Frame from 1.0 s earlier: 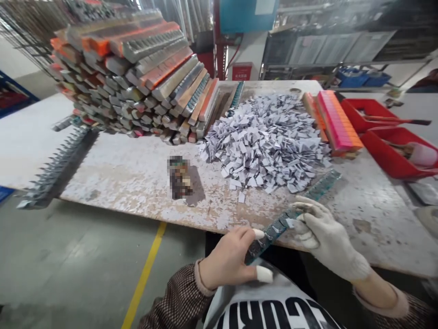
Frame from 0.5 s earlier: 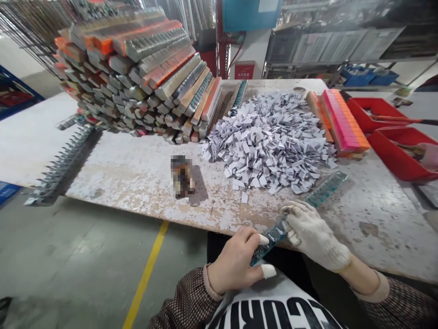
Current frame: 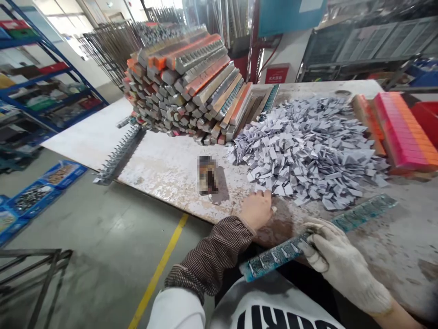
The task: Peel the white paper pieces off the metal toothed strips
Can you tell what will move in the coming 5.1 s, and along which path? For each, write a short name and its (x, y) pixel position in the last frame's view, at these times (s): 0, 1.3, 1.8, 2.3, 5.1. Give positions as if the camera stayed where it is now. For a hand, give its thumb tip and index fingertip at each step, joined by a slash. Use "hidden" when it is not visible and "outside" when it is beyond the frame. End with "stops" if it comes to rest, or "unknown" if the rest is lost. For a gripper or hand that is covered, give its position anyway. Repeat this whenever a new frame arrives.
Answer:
teal metal toothed strip: (320, 235) hidden hidden (326, 232) (305, 242)
left hand: (274, 208)/(268, 198) (310, 245)/(288, 248) (307, 249)/(293, 250) (306, 256)/(290, 258) (296, 244)/(284, 246)

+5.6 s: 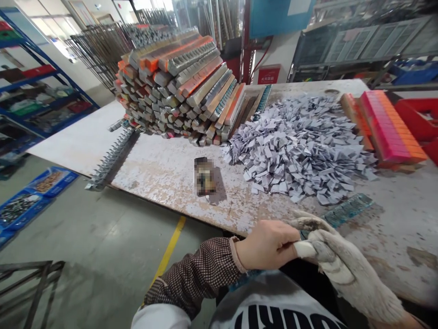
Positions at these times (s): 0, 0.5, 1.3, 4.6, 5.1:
teal metal toothed strip: (301, 238) (294, 240) (293, 242) hidden (300, 238)
left hand: (310, 250)/(285, 252) (290, 264)/(281, 242) (287, 270)/(283, 245) (297, 243)/(288, 244) (297, 247)/(288, 246)
right hand: (322, 239)/(309, 234) (331, 225)/(328, 225) (305, 231)/(301, 232) unknown

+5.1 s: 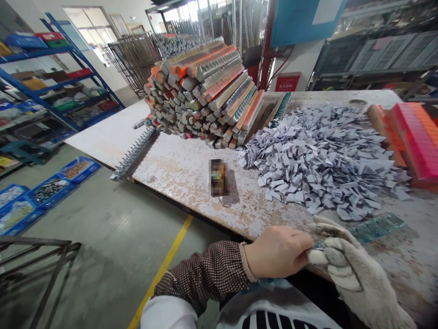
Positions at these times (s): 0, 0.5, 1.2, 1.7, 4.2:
teal metal toothed strip: (318, 249) (316, 251) (307, 251) (306, 251) (326, 253)
left hand: (314, 258)/(304, 256) (308, 265)/(295, 253) (298, 281)/(298, 254) (299, 286)/(297, 255) (299, 214)/(298, 210)
right hand: (336, 240)/(325, 235) (363, 240)/(342, 224) (338, 239)/(335, 242) (330, 236)/(327, 237) (351, 239)/(353, 233)

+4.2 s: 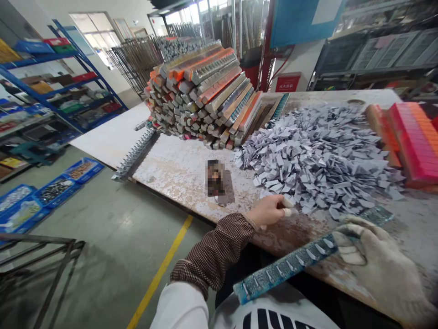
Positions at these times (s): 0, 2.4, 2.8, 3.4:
teal metal toothed strip: (315, 251) hidden (307, 251) (304, 252)
left hand: (292, 214)/(291, 210) (322, 268)/(299, 265) (309, 290)/(305, 256) (299, 283)/(303, 259)

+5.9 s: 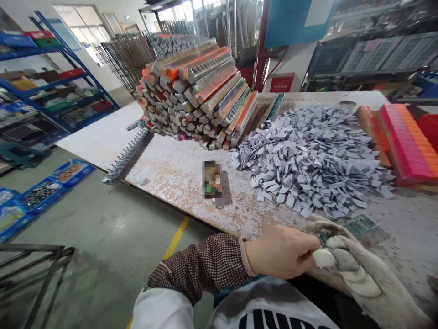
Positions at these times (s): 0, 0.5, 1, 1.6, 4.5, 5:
teal metal toothed strip: hidden hidden (300, 252) (294, 252) (308, 262) (301, 259)
left hand: (320, 263)/(305, 261) (320, 263)/(307, 261) (318, 283)/(310, 248) (290, 260)/(304, 247) (334, 282)/(318, 282) (322, 278)/(304, 277)

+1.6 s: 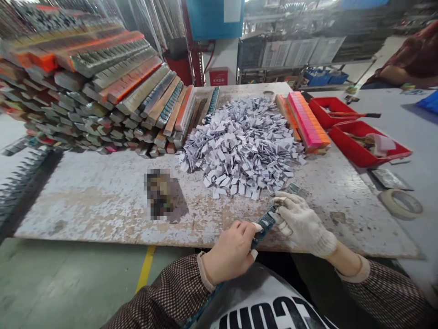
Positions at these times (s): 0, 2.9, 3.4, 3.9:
teal metal toothed strip: (253, 243) (263, 252) (257, 251) (253, 240)
left hand: (251, 253)/(260, 235) (283, 261)/(271, 270) (274, 262)/(262, 269) (262, 256)/(262, 227)
right hand: (277, 214)/(278, 217) (309, 241)/(295, 224) (275, 250)/(273, 245) (299, 202)/(295, 197)

